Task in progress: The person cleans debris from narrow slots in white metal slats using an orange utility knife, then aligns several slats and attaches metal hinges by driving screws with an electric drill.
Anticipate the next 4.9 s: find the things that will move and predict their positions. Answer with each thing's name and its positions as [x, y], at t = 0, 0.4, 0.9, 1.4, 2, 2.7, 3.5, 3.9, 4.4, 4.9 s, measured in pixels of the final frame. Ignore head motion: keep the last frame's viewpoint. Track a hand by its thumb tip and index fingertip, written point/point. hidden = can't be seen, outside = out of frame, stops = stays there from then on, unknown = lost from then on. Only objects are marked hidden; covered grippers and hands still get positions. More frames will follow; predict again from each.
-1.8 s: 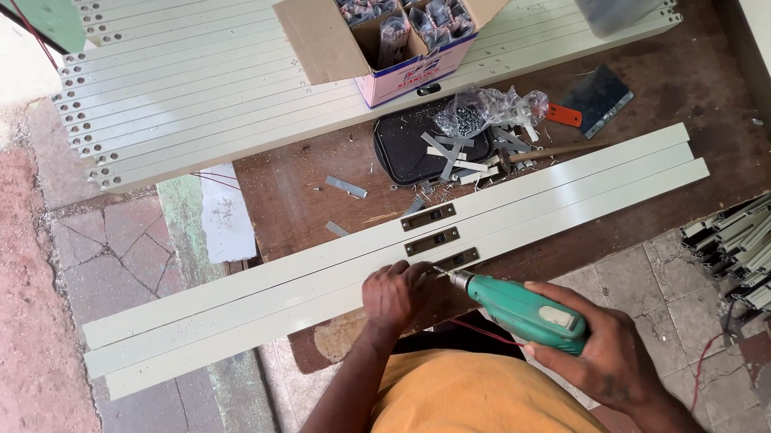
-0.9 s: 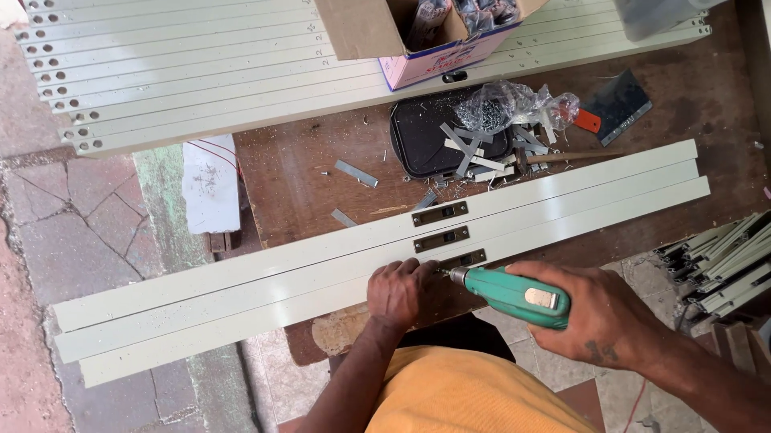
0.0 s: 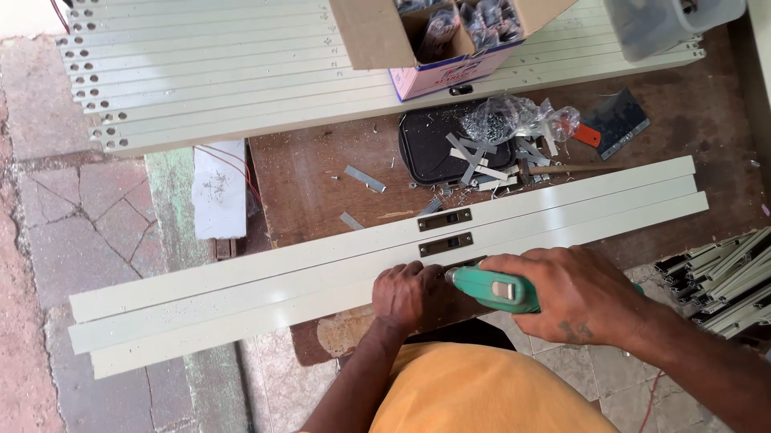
green electric drill: [500, 290] [604, 268] [574, 323] [575, 327] [572, 330] [584, 337] [564, 317] [552, 314] [544, 292] [537, 289]
left hand: [434, 287]/[436, 270] [419, 252]/[421, 234] [435, 238]/[431, 226] [450, 241]/[449, 247] [454, 230]/[461, 242] [471, 238]/[474, 249] [471, 266]/[469, 255] [469, 269]/[468, 256] stops
right hand: [511, 317]/[483, 258] [607, 313]/[620, 244] [596, 363]/[595, 301] [599, 365]/[600, 305] [594, 367]/[596, 310] [608, 375]/[605, 314] [569, 344]/[589, 289] [557, 339]/[571, 284] [556, 315]/[549, 254] [565, 313]/[538, 251]

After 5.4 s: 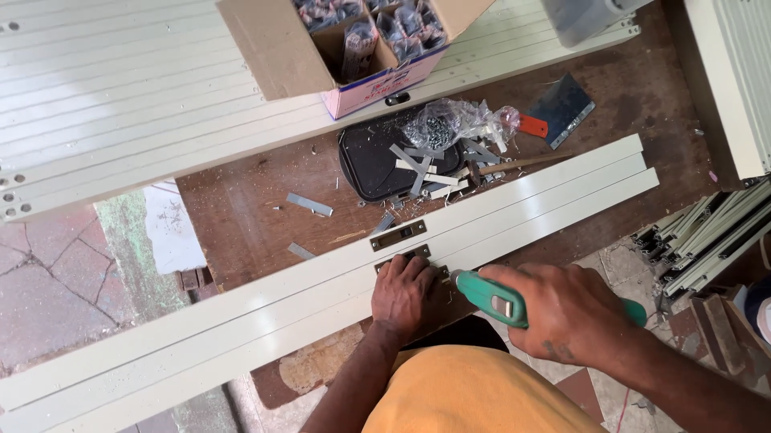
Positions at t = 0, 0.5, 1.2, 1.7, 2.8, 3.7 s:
green electric drill: [496, 298] outside outside outside stops
white metal slat with latch: [398, 286] [398, 286] [401, 288] [409, 290] [420, 292] [408, 295]
white metal slat with latch: [376, 268] [376, 268] [376, 268] [376, 268] [403, 278] [398, 279]
white metal slat with latch: [371, 245] [371, 245] [371, 245] [371, 245] [371, 245] [393, 265]
left hand: [427, 283]/[433, 268] [430, 282]/[423, 272] [429, 290]/[416, 264] [464, 299]/[445, 270] [484, 276]/[479, 240] [495, 274]/[483, 223]
right hand: [510, 329]/[484, 269] [678, 289]/[683, 241] [695, 157]/[736, 156] [611, 181]/[618, 185] [606, 179]/[609, 168] [623, 180]/[627, 163]

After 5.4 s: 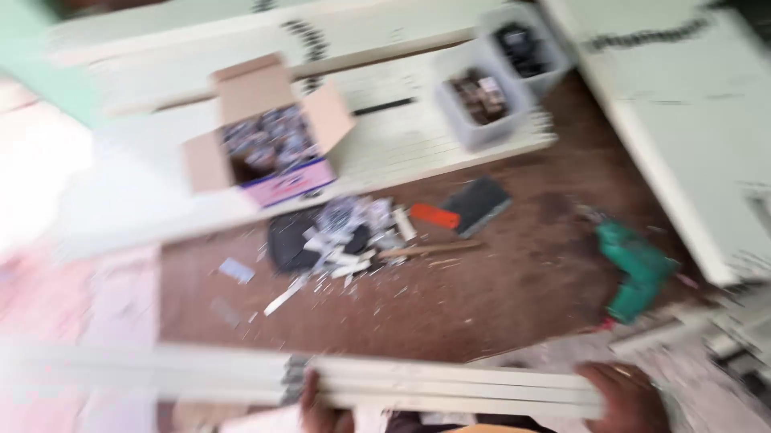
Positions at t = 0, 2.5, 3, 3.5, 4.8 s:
white metal slat with latch: [325, 397] [592, 63] [587, 69] [590, 67] [603, 118]
white metal slat with latch: [325, 381] [606, 57] [602, 62] [603, 61] [617, 114]
white metal slat with latch: [325, 367] [621, 50] [616, 56] [616, 56] [631, 110]
left hand: [315, 372]/[323, 356] [634, 104]/[593, 96] [612, 129]/[587, 124] [619, 175]/[605, 158] [632, 208]/[615, 181]

